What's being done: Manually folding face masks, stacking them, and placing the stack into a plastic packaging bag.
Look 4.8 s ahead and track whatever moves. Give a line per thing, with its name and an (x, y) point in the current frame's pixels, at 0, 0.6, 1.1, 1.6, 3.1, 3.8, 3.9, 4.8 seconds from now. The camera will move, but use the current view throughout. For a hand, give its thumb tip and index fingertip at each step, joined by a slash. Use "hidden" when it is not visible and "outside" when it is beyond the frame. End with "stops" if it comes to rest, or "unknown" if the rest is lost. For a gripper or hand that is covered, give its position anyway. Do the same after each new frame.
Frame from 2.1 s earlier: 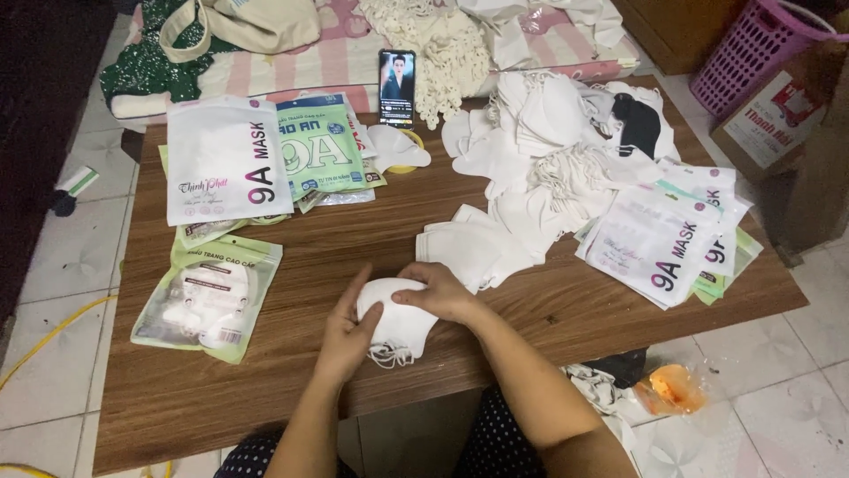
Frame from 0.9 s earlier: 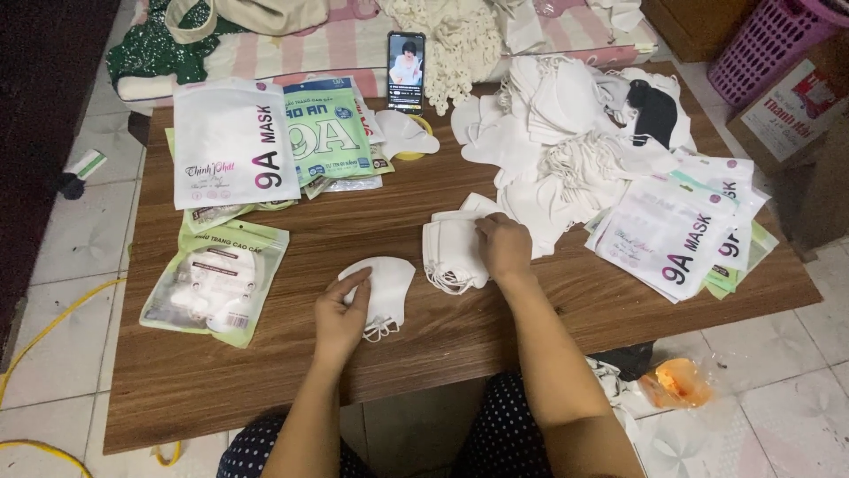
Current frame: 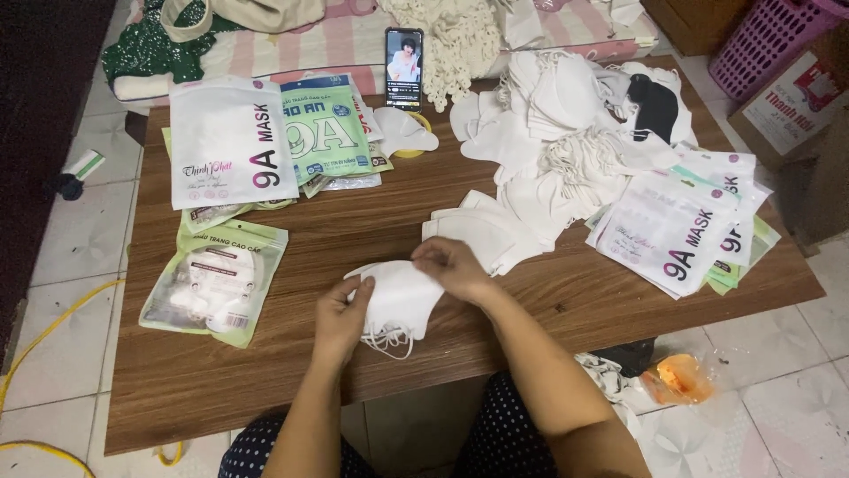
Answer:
white folded face mask: (464, 236) (456, 247) (426, 276) (402, 299) hidden hidden hidden hidden
white folded face mask: hidden hidden hidden (460, 236) (454, 248) (410, 281) (400, 291) hidden
white folded face mask: hidden hidden hidden hidden hidden hidden (458, 230) (450, 246)
right hand: (418, 266)/(415, 261) (475, 244)/(479, 219) (440, 255)/(439, 249) (409, 276)/(412, 270) (477, 233)/(477, 231) (434, 257)/(430, 250) (424, 262)/(421, 256) (468, 249)/(471, 220)

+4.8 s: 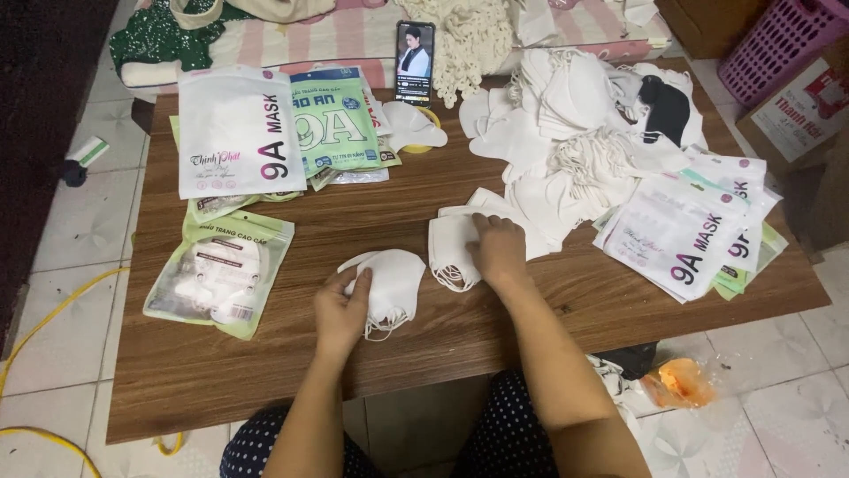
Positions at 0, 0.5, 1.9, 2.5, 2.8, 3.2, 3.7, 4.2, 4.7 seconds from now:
stack of white face masks: (389, 284) (375, 290) (382, 283) (386, 288) (383, 299) (382, 303) (383, 295) stops
white folded face mask: (455, 243) (421, 274) hidden hidden hidden hidden hidden hidden hidden
white folded face mask: hidden (462, 223) (446, 237) (390, 279) hidden hidden hidden hidden hidden
left hand: (365, 275)/(367, 271) (365, 275)/(366, 271) (362, 273)/(361, 271) (361, 272)/(359, 267) (362, 274)/(344, 256) (344, 263)/(365, 273) (335, 257)/(359, 258) (327, 261)/(352, 251) (354, 262)/(360, 262)
right hand: (472, 247)/(476, 218) (440, 252)/(439, 245) (461, 234)/(462, 229) (427, 263)/(410, 243) (395, 307)/(388, 275) (390, 307)/(394, 291) (390, 303)/(398, 292) (391, 301)/(397, 293) (398, 293)/(390, 270)

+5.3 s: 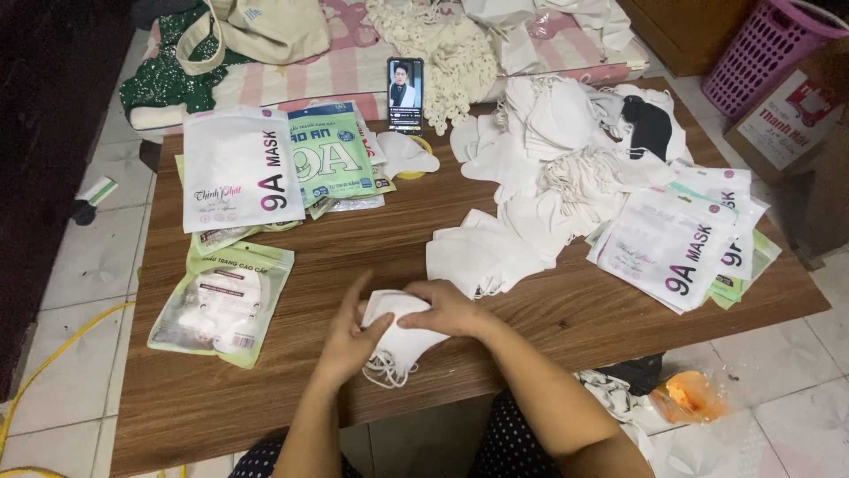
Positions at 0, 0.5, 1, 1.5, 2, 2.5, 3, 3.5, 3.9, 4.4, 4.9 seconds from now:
stack of white face masks: (399, 331) (379, 326) (371, 343) (371, 342) (372, 340) stops
left hand: (389, 319)/(368, 271) (340, 280)/(359, 285) (337, 280)/(367, 297) (340, 281)/(369, 290) (339, 283)/(361, 287) (342, 283)/(367, 291) (343, 283)/(367, 288) (341, 281)/(366, 289) (344, 280)/(366, 286) (344, 281)/(368, 288) (346, 278)/(376, 292)
right hand: (402, 327)/(402, 304) (372, 329)/(379, 307) (389, 328)/(384, 308) (383, 331)/(375, 316) (388, 331)/(379, 302) (381, 343)/(377, 316) (384, 329)/(375, 290) (380, 343)/(376, 321) (388, 321)/(372, 310) (385, 327)/(375, 305) (388, 318)/(375, 300)

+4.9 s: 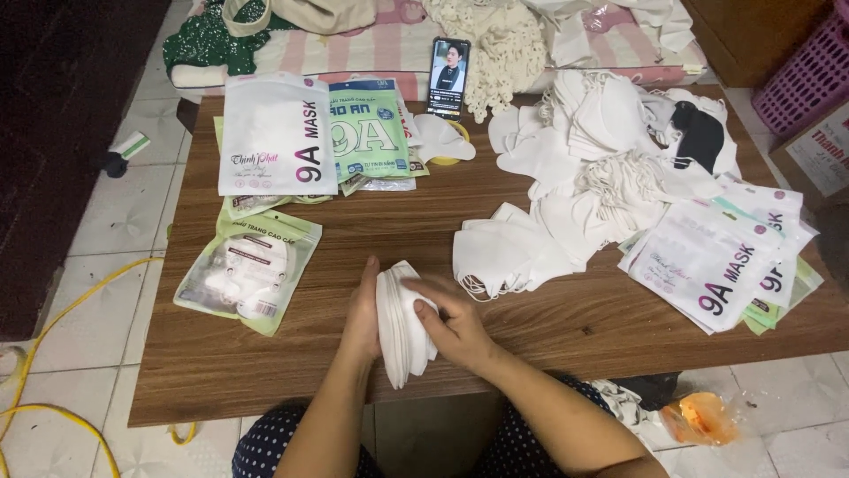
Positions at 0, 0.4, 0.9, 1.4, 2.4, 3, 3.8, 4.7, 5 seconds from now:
stack of white face masks: (402, 323) (402, 323) (403, 322) (403, 322) (405, 321) (406, 319) (399, 259) (362, 256) (336, 249)
white 9A MASK packaging bag: (700, 264) (700, 264) (700, 264) (700, 264) (700, 264) (700, 264) (700, 264) (714, 257) (631, 270)
left hand: (374, 259)/(401, 275) (373, 257)/(398, 273) (376, 262)/(399, 277) (373, 258)/(397, 272) (375, 261)/(398, 281) (380, 260)/(394, 273) (397, 278)/(376, 259) (353, 273)/(338, 270) (333, 271)/(311, 258)
right hand: (415, 303)/(403, 283) (406, 318)/(402, 298) (406, 319)/(401, 298) (410, 312)/(403, 282) (402, 325)/(402, 286) (417, 312)/(417, 268) (458, 271)/(461, 243) (675, 288)/(671, 278) (632, 244)/(637, 239)

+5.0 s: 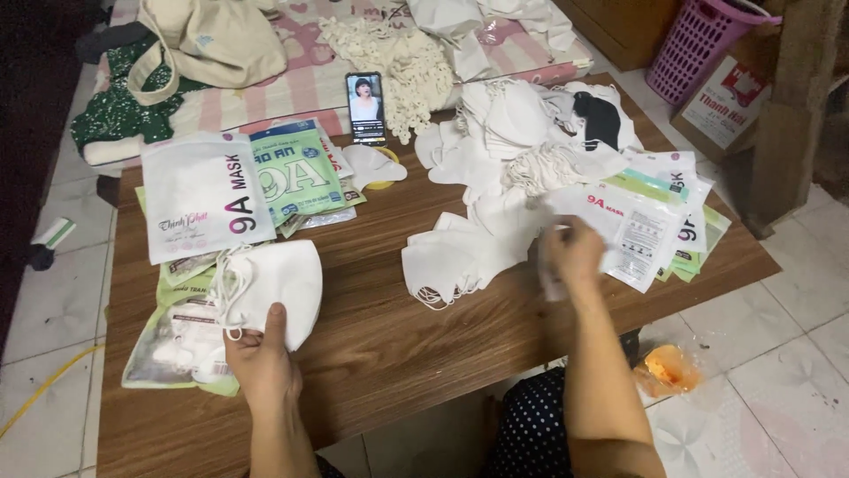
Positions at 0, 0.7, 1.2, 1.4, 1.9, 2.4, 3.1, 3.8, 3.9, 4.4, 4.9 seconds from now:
stack of white face masks: (275, 289) (314, 297) (390, 301) (425, 253) (429, 254) (425, 259) (381, 325) (377, 323) (380, 324) (391, 322) hidden
white 9A MASK packaging bag: (554, 252) (341, 339) (327, 327) (336, 320) (337, 338) (327, 335) (327, 344) (321, 343) (317, 343) (332, 340) (390, 333)
left hand: (274, 312)/(251, 304) (314, 319)/(280, 304) (352, 308)/(330, 291) (366, 313)/(337, 298) (356, 335)/(345, 340) (400, 344)/(373, 296) (368, 325)/(366, 327) (351, 318)/(355, 313) (357, 317)/(359, 311) (376, 331)/(376, 315) (443, 368)/(442, 344)
right hand: (554, 229)/(558, 223) (369, 278)/(356, 280) (391, 300)/(410, 281) (432, 251)/(445, 245) (437, 252)/(452, 241) (433, 259)/(444, 245) (388, 317)/(388, 318) (405, 335)/(392, 310) (405, 338)/(393, 316) (389, 340)/(389, 325) (392, 337)/(392, 332)

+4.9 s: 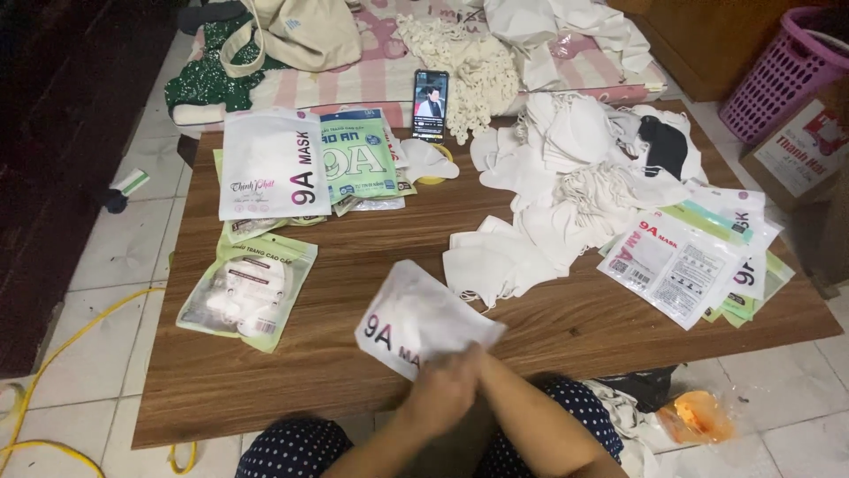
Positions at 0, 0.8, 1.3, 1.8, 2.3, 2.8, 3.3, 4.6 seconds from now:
white 9A MASK packaging bag: (424, 323) (432, 353) (277, 174) (294, 161) (306, 154) (318, 140) stops
white folded face mask: hidden (466, 269) (466, 269) (466, 269) (466, 269) (466, 269) (450, 274) (409, 298)
left hand: (473, 365)/(475, 341) (395, 353)/(371, 323) (260, 211)/(239, 224) (269, 180)/(257, 200) (288, 197)/(289, 201) (324, 210)/(317, 205) (392, 284)/(395, 279) (383, 293)/(391, 290)
right hand: (424, 328)/(424, 323) (431, 295)/(421, 293) (447, 283)/(436, 283) (462, 279)/(458, 268) (456, 291)/(452, 278) (476, 277)/(476, 263) (459, 282)/(463, 253) (479, 280)/(492, 240)

